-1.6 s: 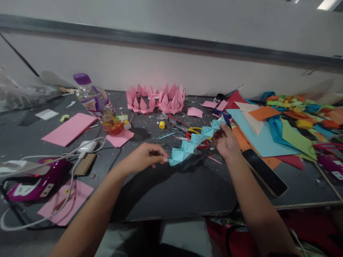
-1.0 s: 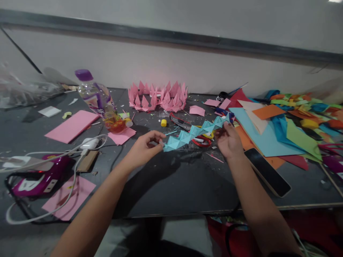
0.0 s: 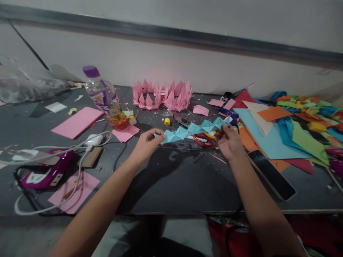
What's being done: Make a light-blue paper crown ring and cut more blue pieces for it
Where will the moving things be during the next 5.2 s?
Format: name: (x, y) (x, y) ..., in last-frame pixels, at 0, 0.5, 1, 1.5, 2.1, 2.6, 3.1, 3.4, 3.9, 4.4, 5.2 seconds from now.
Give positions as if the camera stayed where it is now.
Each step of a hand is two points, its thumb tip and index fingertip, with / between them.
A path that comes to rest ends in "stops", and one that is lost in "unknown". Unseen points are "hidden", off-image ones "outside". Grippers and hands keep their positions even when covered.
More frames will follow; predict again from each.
light-blue paper crown ring: (192, 131) (182, 132) (182, 133) (183, 131) (185, 135) (184, 157) (185, 155) (185, 160) (192, 174) (193, 175) (181, 141)
left hand: (168, 137)/(165, 138) (165, 137)/(164, 139) (161, 143)/(165, 137) (159, 136)/(163, 135) (162, 138)/(165, 125) (158, 133)/(155, 151) (171, 140)/(169, 138) (174, 142)/(174, 141) (168, 149)/(172, 145) (170, 157)/(174, 154) (152, 130)/(150, 129)
right hand: (223, 125)/(226, 126) (212, 134)/(212, 131) (214, 132)/(214, 134) (215, 131)/(215, 133) (212, 133)/(208, 128) (203, 136)/(194, 135) (204, 133)/(201, 131) (193, 144)/(191, 135) (192, 150)/(186, 149) (205, 135)/(199, 138) (201, 157)/(195, 134)

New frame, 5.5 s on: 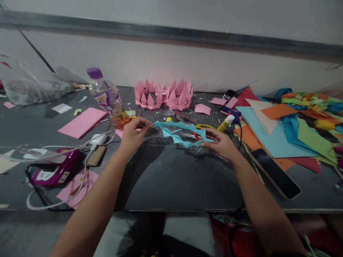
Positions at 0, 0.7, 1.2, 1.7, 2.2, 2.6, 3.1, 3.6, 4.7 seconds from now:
light-blue paper crown ring: (183, 134) (185, 130) (184, 131) (186, 141) (188, 150) (187, 154) (187, 160) (187, 155) (177, 129)
left hand: (151, 125)/(150, 126) (156, 133)/(156, 130) (158, 138)/(159, 132) (165, 151)/(164, 139) (176, 154)/(175, 141) (182, 158)/(177, 134) (185, 162)/(172, 123) (174, 147)/(166, 122) (155, 125)/(148, 125)
right hand: (201, 144)/(199, 131) (214, 131)/(215, 131) (212, 130)/(214, 130) (203, 140)/(198, 135) (192, 149)/(186, 146) (187, 161)/(181, 152) (188, 175)/(180, 158) (194, 165)/(182, 149) (200, 139)/(198, 133)

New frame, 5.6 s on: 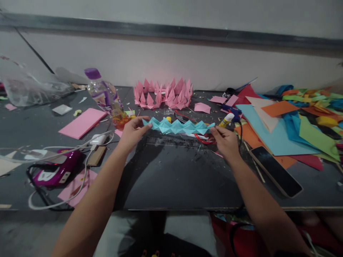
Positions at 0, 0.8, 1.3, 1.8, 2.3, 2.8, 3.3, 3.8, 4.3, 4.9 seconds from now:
light-blue paper crown ring: (178, 127) (167, 132) (161, 133) (166, 135) (185, 122) (184, 124) (185, 124) (185, 126) (191, 128) (193, 134)
left hand: (151, 124)/(149, 119) (189, 150)/(186, 151) (186, 150)/(187, 149) (175, 142)/(179, 137) (155, 125)/(155, 115) (157, 126)/(154, 117) (158, 125)/(156, 127) (155, 124)/(155, 119) (167, 137)/(164, 129) (180, 155)/(181, 141)
right hand: (209, 129)/(205, 130) (191, 150)/(187, 148) (190, 152)/(183, 152) (195, 144)/(190, 143) (220, 123)/(221, 125) (220, 123)/(221, 125) (221, 123)/(224, 125) (217, 125)/(219, 123) (214, 126)/(222, 117) (208, 130)/(211, 119)

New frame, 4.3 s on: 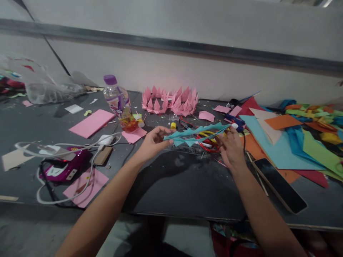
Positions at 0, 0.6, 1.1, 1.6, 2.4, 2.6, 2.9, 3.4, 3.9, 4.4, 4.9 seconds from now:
light-blue paper crown ring: (196, 135) (198, 141) (183, 136) (189, 135) (183, 136) (183, 135) (177, 136) (177, 134) (173, 138) (177, 154) (175, 153)
left hand: (173, 142)/(171, 134) (185, 160)/(186, 147) (186, 164)/(187, 148) (178, 155)/(177, 155) (178, 153)/(176, 151) (178, 154)/(177, 152) (179, 149)/(180, 148) (180, 147)/(183, 144) (182, 150)/(184, 146) (176, 157)/(182, 158) (166, 167)/(174, 169)
right hand: (219, 135)/(226, 126) (212, 138)/(216, 128) (188, 161)/(184, 145) (191, 159)/(192, 159) (192, 155)/(192, 156) (192, 154)/(190, 152) (193, 151)/(192, 147) (193, 150)/(192, 145) (193, 151)/(192, 148) (191, 158)/(185, 158) (196, 161)/(185, 155)

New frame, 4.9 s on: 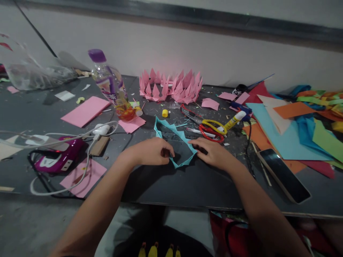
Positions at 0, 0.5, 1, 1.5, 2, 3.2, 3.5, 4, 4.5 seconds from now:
light-blue paper crown ring: (175, 143) (185, 132) (186, 125) (191, 122) (188, 128) (183, 146) (184, 142) (186, 130) (185, 139)
left hand: (165, 158)/(174, 159) (170, 143)/(172, 144) (168, 135)/(170, 135) (173, 131)/(174, 129) (171, 134)/(176, 131) (163, 148)/(165, 146) (164, 139)/(165, 138) (169, 127)/(170, 125) (171, 133)/(171, 133)
right hand: (197, 151)/(186, 145) (196, 147)/(191, 146) (202, 142)/(198, 142) (203, 138)/(204, 135) (201, 140)/(199, 136) (204, 148)/(195, 148) (203, 145)/(198, 146) (205, 135)/(204, 133) (200, 143)/(199, 142)

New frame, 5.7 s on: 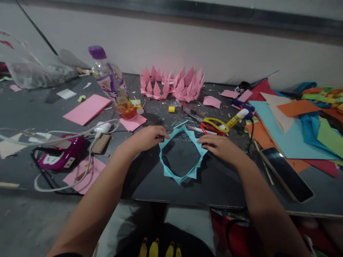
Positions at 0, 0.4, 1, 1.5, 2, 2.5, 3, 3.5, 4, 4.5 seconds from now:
light-blue paper crown ring: (182, 155) (184, 160) (196, 147) (205, 145) (205, 144) (200, 146) (198, 143) (193, 151) (193, 146) (189, 147)
left hand: (162, 139)/(170, 141) (168, 142)/(171, 144) (176, 133)/(176, 127) (177, 130)/(178, 130) (177, 130)/(177, 124) (177, 130)/(178, 127) (173, 123)/(173, 123) (175, 130)/(174, 124) (173, 123)/(170, 123) (173, 124)/(170, 124)
right hand: (203, 146)/(196, 146) (200, 148)/(197, 150) (205, 137)/(208, 131) (209, 131)/(208, 128) (207, 132)/(205, 129) (211, 129)/(209, 126) (209, 130)/(208, 128) (212, 131)/(211, 129) (209, 130)/(210, 130) (209, 131)/(209, 130)

